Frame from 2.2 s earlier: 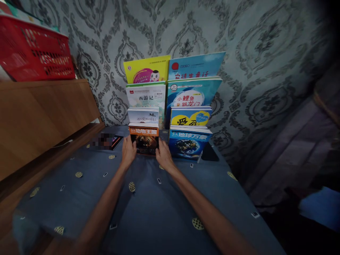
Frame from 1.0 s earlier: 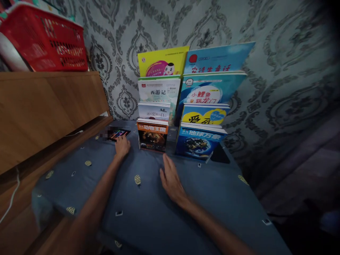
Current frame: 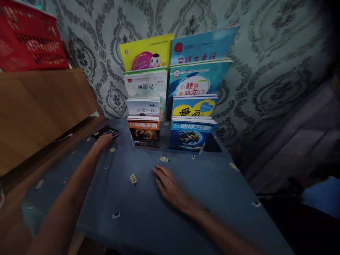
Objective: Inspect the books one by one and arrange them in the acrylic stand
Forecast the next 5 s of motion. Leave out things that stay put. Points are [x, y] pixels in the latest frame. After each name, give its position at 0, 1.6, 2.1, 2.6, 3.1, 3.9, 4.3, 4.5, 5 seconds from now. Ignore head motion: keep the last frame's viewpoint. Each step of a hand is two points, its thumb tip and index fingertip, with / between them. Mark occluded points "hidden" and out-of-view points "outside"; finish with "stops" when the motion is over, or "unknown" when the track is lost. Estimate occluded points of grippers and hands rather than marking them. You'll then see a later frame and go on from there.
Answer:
red and black book (名胜典故): [105, 134] [106, 152] [115, 167] [156, 188] [204, 199] [205, 198] [206, 199] [206, 199] [211, 201]
left hand: [110, 140]/[111, 139] [107, 143]/[102, 140] [118, 156]/[116, 149] [159, 173]/[158, 160] [198, 174]/[197, 163] [178, 171]/[180, 168] [177, 171]/[181, 168] [180, 172]/[181, 169] [213, 198]/[217, 189]
right hand: [157, 180]/[151, 169] [156, 180]/[150, 176] [156, 178]/[149, 174] [194, 168]/[191, 160] [219, 165]/[210, 160] [196, 175]/[191, 164] [203, 175]/[198, 165] [206, 173]/[198, 163] [212, 173]/[201, 160]

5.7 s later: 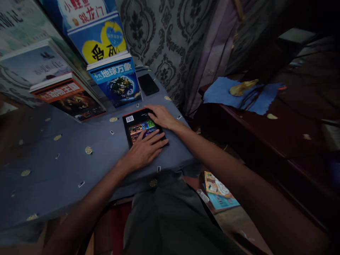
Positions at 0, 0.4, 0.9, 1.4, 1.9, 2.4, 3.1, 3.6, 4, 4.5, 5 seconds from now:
red and black book (名胜典故): [144, 130] [145, 132] [143, 134] [149, 155] [142, 128] [144, 129] [146, 132] stops
left hand: [161, 149]/[168, 141] [163, 157]/[169, 147] [141, 169]/[142, 154] [140, 190]/[150, 179] [117, 140]/[124, 134] [125, 128]/[126, 124] [127, 129]/[128, 121] [128, 128]/[128, 122] [142, 127]/[144, 119] [163, 139]/[166, 130] [165, 159]/[171, 147]
right hand: [149, 114]/[142, 107] [149, 115]/[142, 111] [148, 160]/[141, 144] [168, 179]/[152, 173] [155, 131]/[151, 114] [153, 123]/[152, 124] [125, 128]/[121, 121] [152, 111]/[147, 108] [154, 109]/[148, 107] [153, 111]/[147, 106] [151, 116]/[145, 110]

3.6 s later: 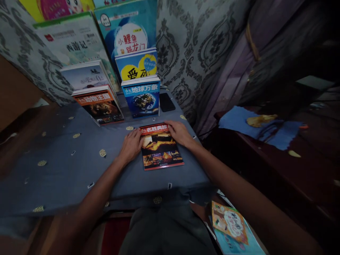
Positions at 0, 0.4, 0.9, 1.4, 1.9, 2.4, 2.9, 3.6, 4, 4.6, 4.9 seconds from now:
left hand: [143, 138]/[143, 132] [157, 140]/[159, 132] [177, 155]/[179, 147] [178, 176]/[184, 165] [147, 143]/[143, 132] [143, 130]/[145, 132] [144, 136]/[142, 131] [147, 140]/[147, 133] [146, 140]/[147, 133] [159, 149]/[161, 140] [176, 168]/[176, 155]
right hand: [168, 126]/[163, 122] [170, 125]/[163, 121] [169, 126]/[163, 121] [166, 131]/[161, 124] [157, 145]/[157, 135] [157, 145]/[157, 135] [165, 139]/[160, 132] [166, 132]/[162, 127] [166, 128]/[160, 125] stops

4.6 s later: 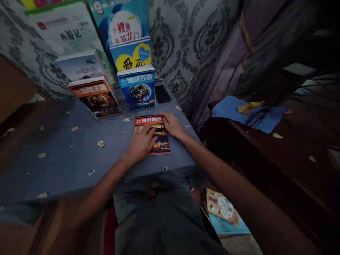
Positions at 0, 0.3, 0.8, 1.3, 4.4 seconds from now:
red and black book (名胜典故): [151, 135] [152, 135] [140, 139] [137, 140] [135, 137]
left hand: [156, 137]/[157, 129] [171, 153]/[172, 142] [157, 144]/[151, 138] [157, 141]/[152, 138] [128, 155]/[132, 156]
right hand: [164, 118]/[157, 115] [163, 118]/[158, 115] [162, 115]/[158, 119] [159, 119]/[155, 123] [144, 144]/[140, 144]

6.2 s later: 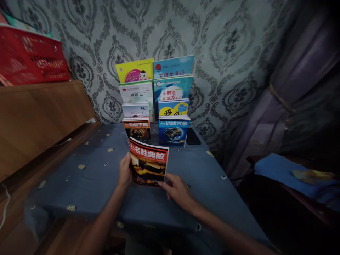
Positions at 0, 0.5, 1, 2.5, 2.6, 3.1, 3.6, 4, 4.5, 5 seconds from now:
red and black book (名胜典故): [148, 164] [137, 162] [136, 159] [136, 129] stops
left hand: [131, 151]/[138, 153] [121, 155]/[128, 164] [123, 154]/[125, 158] [118, 125]/[123, 129] [120, 123]/[125, 127] [123, 126]/[127, 130] [123, 126]/[126, 131] [126, 126]/[129, 129] [126, 126]/[128, 130] [129, 124]/[129, 113]
right hand: [159, 180]/[156, 180] [154, 174]/[151, 174] [154, 168]/[150, 166] [151, 129]/[147, 125] [152, 128]/[148, 124] [150, 133]/[147, 126] [148, 135]/[148, 124] [149, 137]/[149, 125] stops

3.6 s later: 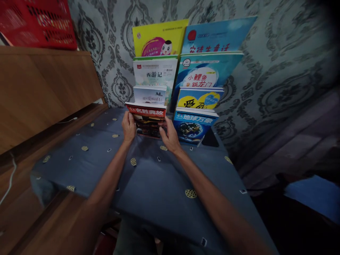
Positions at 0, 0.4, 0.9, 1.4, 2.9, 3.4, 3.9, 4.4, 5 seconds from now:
left hand: [131, 113]/[134, 119] [135, 113]/[138, 117] [134, 113]/[136, 118] [139, 111]/[140, 98] [145, 116]/[136, 105] [144, 118]/[135, 105] [141, 118]/[137, 109] [140, 119]/[137, 108] [140, 121]/[138, 116]
right hand: [160, 127]/[160, 114] [159, 129]/[161, 116] [158, 131]/[160, 115] [159, 132]/[161, 116] [162, 127]/[160, 127] [162, 126]/[161, 128] [163, 129]/[160, 130] [163, 132]/[160, 129] [163, 137]/[161, 133]

